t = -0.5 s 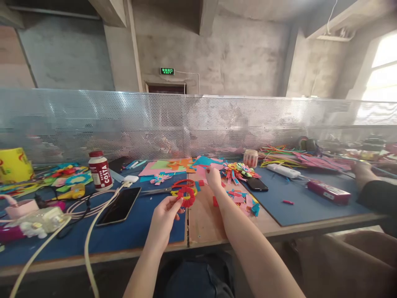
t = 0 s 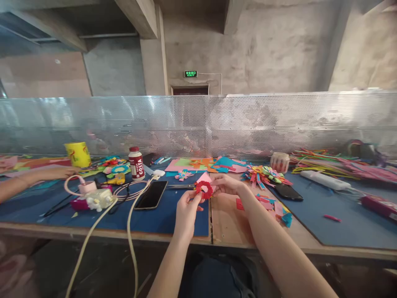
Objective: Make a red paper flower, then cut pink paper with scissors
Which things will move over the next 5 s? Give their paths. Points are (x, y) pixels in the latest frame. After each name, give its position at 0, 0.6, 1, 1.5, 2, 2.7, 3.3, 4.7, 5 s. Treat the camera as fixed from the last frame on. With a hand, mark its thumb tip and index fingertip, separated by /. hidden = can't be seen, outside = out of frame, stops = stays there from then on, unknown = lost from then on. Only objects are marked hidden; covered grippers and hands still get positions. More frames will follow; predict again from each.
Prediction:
pink paper piece: (205, 180) (208, 194) (208, 195) (207, 194) (208, 196) stops
left hand: (203, 192)/(201, 193) (203, 193)/(202, 197) (204, 193)/(202, 196) (204, 193)/(193, 187) (205, 194)/(204, 194) stops
right hand: (211, 179)/(209, 182) (214, 193)/(210, 191) (215, 195)/(211, 193) (217, 190)/(209, 192) (215, 193)/(205, 193) (213, 194)/(205, 191) (213, 194)/(206, 191) (212, 191)/(205, 189) (209, 178)/(204, 182)

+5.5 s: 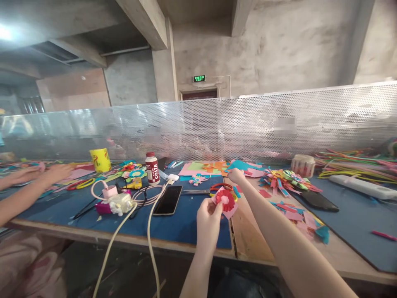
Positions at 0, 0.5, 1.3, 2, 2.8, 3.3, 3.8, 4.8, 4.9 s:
red paper flower: (226, 200) (226, 201) (225, 200) (224, 199) (221, 201) (215, 203) (216, 206) (215, 210) (215, 210)
pink paper piece: (228, 206) (227, 205) (228, 206) (227, 206) (216, 196) (208, 196) (202, 197) (225, 167) (228, 163)
scissors with red and yellow handles: (207, 192) (207, 192) (207, 192) (207, 192) (207, 192) (207, 192) (221, 196) (278, 179) (282, 178)
left hand: (223, 201)/(222, 203) (222, 201)/(223, 203) (221, 201)/(221, 204) (220, 201)/(219, 202) (218, 202)/(216, 200) (214, 200)/(205, 195) (200, 196)/(201, 196) (218, 170)/(219, 168) (221, 166)/(223, 166)

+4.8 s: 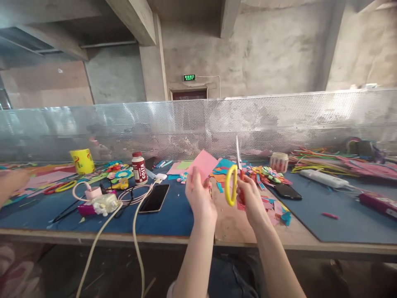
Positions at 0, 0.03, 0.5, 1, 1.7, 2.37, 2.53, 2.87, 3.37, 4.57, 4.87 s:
pink paper piece: (203, 165) (206, 161) (241, 171) (258, 180) (263, 182) (267, 184) (266, 186) (269, 188) (272, 192) (255, 186) (250, 185)
scissors with red and yellow handles: (241, 174) (243, 172) (286, 219) (296, 221) (285, 223) (289, 228) (290, 230) (292, 230) (294, 231) (283, 231) (281, 231)
left hand: (196, 167)/(199, 166) (199, 164)/(202, 164) (233, 171)/(235, 180) (251, 182)/(250, 189) (255, 181)/(254, 188) (265, 188)/(255, 176) (275, 193)/(273, 191) (272, 193)/(268, 206) (279, 196)/(275, 204) (265, 193)/(255, 209) (265, 193)/(253, 203)

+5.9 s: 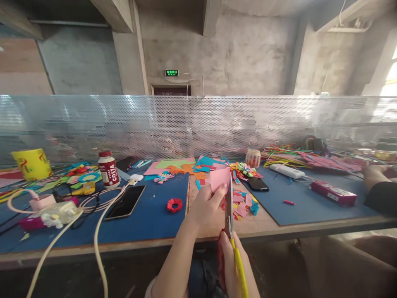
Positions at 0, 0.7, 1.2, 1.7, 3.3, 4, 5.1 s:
pink paper piece: (220, 180) (221, 171) (216, 172) (218, 172) (217, 172) (215, 176) (211, 178)
left hand: (227, 186)/(221, 199) (229, 178)/(223, 194) (225, 178)/(217, 197) (219, 181)/(221, 193) (220, 181)/(220, 196) (221, 185)/(211, 199) (214, 185)/(203, 197)
right hand: (221, 233)/(218, 245) (223, 226)/(224, 242) (219, 224)/(219, 241) (220, 225)/(215, 236) (215, 231)/(217, 244) (219, 230)/(224, 250) (219, 231)/(222, 251)

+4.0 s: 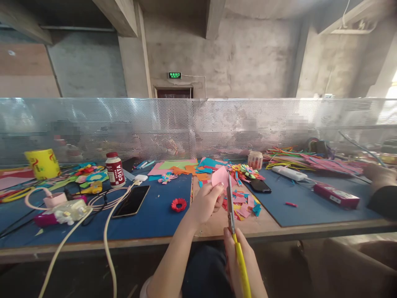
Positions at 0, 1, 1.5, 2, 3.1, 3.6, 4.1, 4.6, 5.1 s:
left hand: (225, 185)/(215, 199) (219, 185)/(208, 196) (220, 180)/(217, 199) (216, 179)/(218, 199) (223, 185)/(223, 204) (224, 186)/(219, 208) (223, 186)/(219, 204) (227, 186)/(222, 204) (223, 188)/(211, 203)
right hand: (223, 228)/(227, 248) (222, 230)/(226, 249) (222, 231)/(225, 249) (220, 234)/(221, 245) (220, 234)/(219, 240) (223, 236)/(224, 247) (222, 234)/(224, 249) (222, 236)/(221, 246) (224, 234)/(223, 250)

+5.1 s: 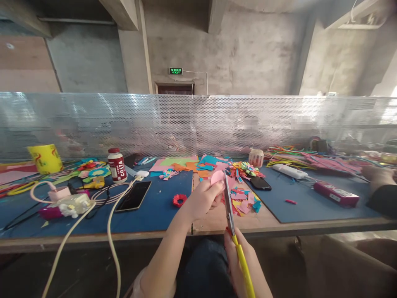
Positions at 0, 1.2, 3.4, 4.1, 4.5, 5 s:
pink paper piece: (218, 178) (222, 179) (222, 175) (209, 180) (208, 182) (214, 177)
scissors with red and yellow handles: (231, 223) (231, 221) (236, 211) (264, 206) (271, 221) (234, 220)
left hand: (224, 184)/(213, 198) (226, 180)/(226, 194) (226, 176)/(219, 184) (212, 181)/(216, 190) (210, 184)/(209, 186) (212, 175)/(210, 188)
right hand: (224, 229)/(223, 244) (221, 231)/(222, 242) (230, 217)/(232, 237) (242, 220)/(241, 204) (248, 224)/(238, 213) (222, 221)/(223, 241)

